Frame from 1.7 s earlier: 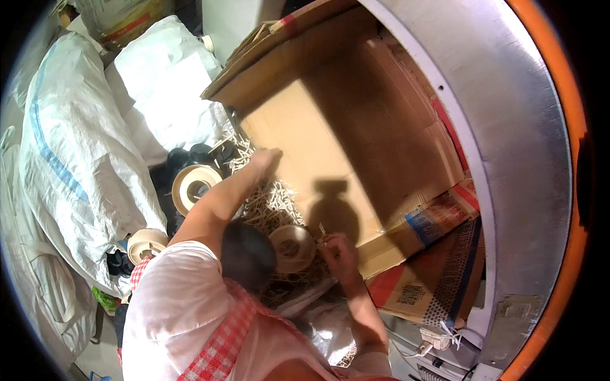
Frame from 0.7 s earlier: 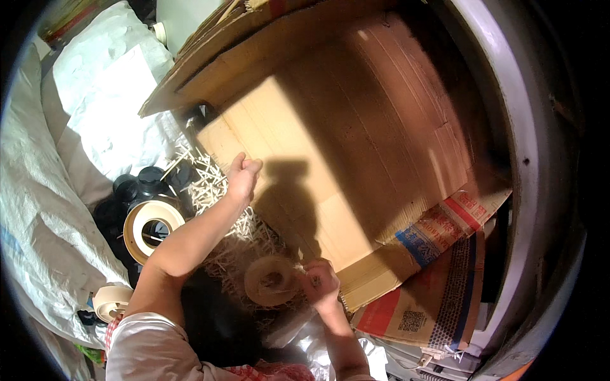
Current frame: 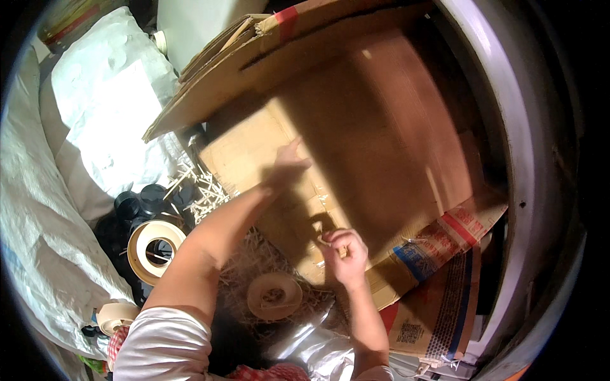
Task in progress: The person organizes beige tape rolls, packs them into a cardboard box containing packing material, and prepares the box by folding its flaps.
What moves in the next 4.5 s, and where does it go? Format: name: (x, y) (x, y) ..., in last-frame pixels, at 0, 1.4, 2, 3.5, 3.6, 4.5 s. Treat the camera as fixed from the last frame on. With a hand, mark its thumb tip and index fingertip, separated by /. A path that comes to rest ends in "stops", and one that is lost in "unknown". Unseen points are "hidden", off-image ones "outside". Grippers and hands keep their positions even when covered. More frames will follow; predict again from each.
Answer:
strip of clear tape: (324, 240) (345, 188) (349, 182) (351, 116) (351, 115) (347, 120)
left hand: (308, 161)/(299, 144) (328, 169)/(335, 149) (349, 157)/(353, 152) (345, 120)/(345, 117) (345, 120)/(345, 115) (340, 116)/(342, 113)
right hand: (324, 244)/(334, 247) (347, 191)/(352, 188) (350, 190)/(355, 186) (351, 124)/(357, 107) (351, 124)/(357, 107) (358, 125)/(392, 88)

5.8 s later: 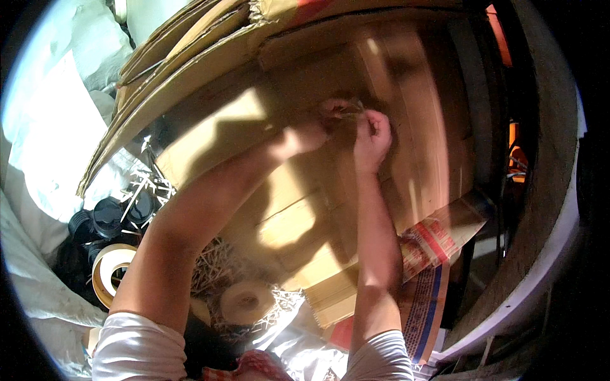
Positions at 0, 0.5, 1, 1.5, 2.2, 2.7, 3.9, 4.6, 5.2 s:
strip of clear tape: (351, 110) (400, 91) (432, 51) (427, 31) hidden hidden hidden hidden hidden
left hand: (333, 125)/(349, 107) (329, 110)/(337, 97) (311, 104)/(314, 96) (313, 106)/(312, 97) (296, 114)/(310, 100) (301, 126)/(317, 106) (305, 128)/(318, 102) (290, 122)/(307, 104) (311, 135)/(318, 105)
right hand: (361, 116)/(364, 114) (409, 97)/(419, 95) (434, 56)/(441, 51) (431, 37)/(445, 37) (424, 24)/(441, 26) (418, 18)/(443, 21) (420, 20)/(422, 13) (417, 18)/(430, 18) (425, 26)/(429, 20)

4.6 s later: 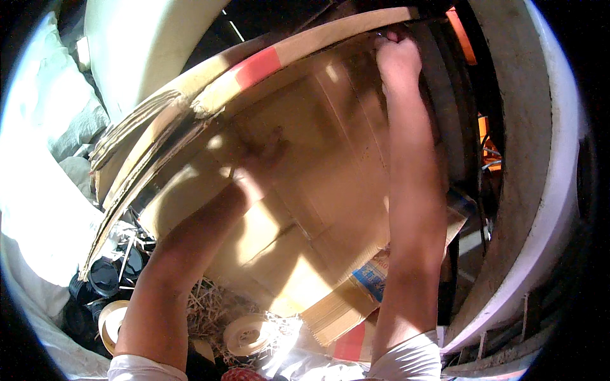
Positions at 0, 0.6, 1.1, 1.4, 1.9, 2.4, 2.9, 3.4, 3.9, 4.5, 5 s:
left hand: (258, 157)/(271, 137) (279, 169)/(282, 139) (275, 166)/(277, 136) (270, 159)/(274, 135) (275, 171)/(280, 141) (271, 162)/(274, 140) (279, 162)/(281, 140) (243, 161)/(262, 134) (225, 159)/(239, 143) (239, 159)/(249, 141) (241, 156)/(252, 146)
right hand: (373, 38)/(387, 34) (382, 44)/(386, 36) (338, 44)/(358, 23) (368, 38)/(379, 24) (373, 55)/(382, 42) (372, 40)/(386, 23) (362, 41)/(372, 25) (371, 46)/(384, 36) (351, 38)/(366, 16) (346, 47)/(360, 28) (378, 36)/(382, 31)

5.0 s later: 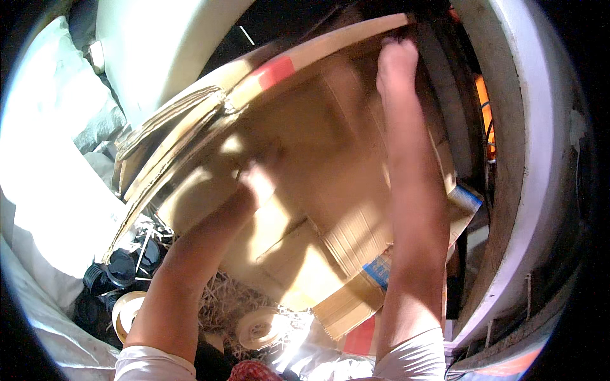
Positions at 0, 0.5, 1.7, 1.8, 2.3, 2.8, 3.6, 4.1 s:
left hand: (259, 155)/(270, 146) (261, 159)/(271, 142) (353, 66)/(369, 51) (354, 72)/(369, 58) (329, 204)/(339, 189) (316, 279)/(327, 264) (291, 308)/(294, 298) outside
right hand: (385, 42)/(389, 37) (371, 43)/(371, 34) (275, 353)/(274, 346) (273, 360)/(272, 352) (266, 354)/(264, 344) (265, 372)/(264, 365) outside/(280, 379) outside

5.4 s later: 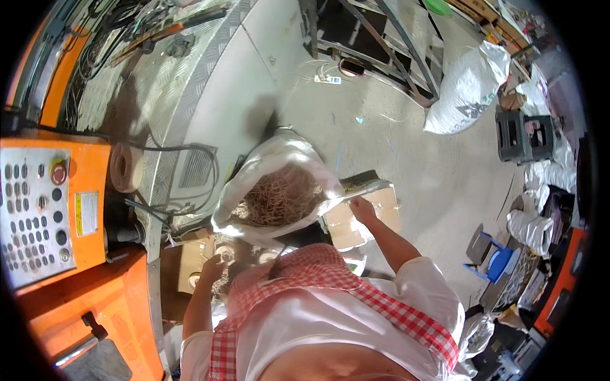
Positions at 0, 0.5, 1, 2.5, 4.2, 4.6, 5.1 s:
beige plastic ring: hidden hidden (312, 303) (312, 303) (334, 310) (346, 320) (343, 314)
left hand: (226, 265)/(220, 256) (243, 307)/(237, 304) (278, 314)/(273, 312) (382, 288)/(377, 279) (340, 314)/(338, 316) (344, 323)/(345, 325) (344, 318)/(342, 318)
right hand: (349, 204)/(352, 203) (241, 189)/(235, 186) (178, 192)/(163, 186) (313, 249)/(313, 245) (332, 258)/(327, 263) (331, 259)/(329, 260) (324, 271)/(323, 273)

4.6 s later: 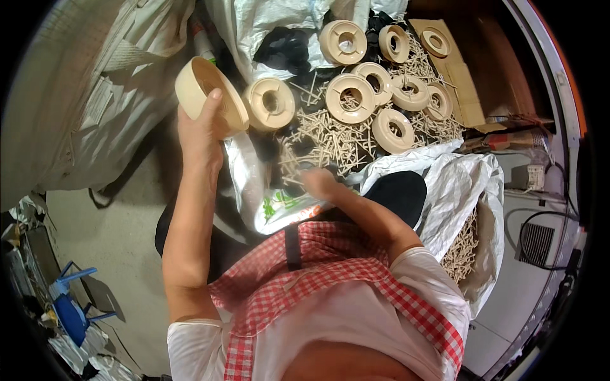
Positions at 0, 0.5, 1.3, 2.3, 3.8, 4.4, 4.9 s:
beige plastic ring: (213, 97) (234, 104) (282, 118) (299, 138) (308, 147) (302, 176) (279, 179)
black plastic cap: hidden (269, 146) (290, 128) (312, 140) hidden (303, 175) (279, 179)
left hand: (220, 90)/(205, 82) (228, 102)/(222, 94) (288, 144)/(282, 125) (306, 164)/(303, 139) (320, 170)/(313, 147) (298, 172)/(284, 160) (254, 111)/(256, 105)
right hand: (302, 180)/(303, 177) (292, 149)/(291, 143) (288, 147)/(295, 141) (306, 149)/(305, 135) (311, 179)/(312, 138) (292, 125)/(300, 106) (311, 83)/(288, 80)

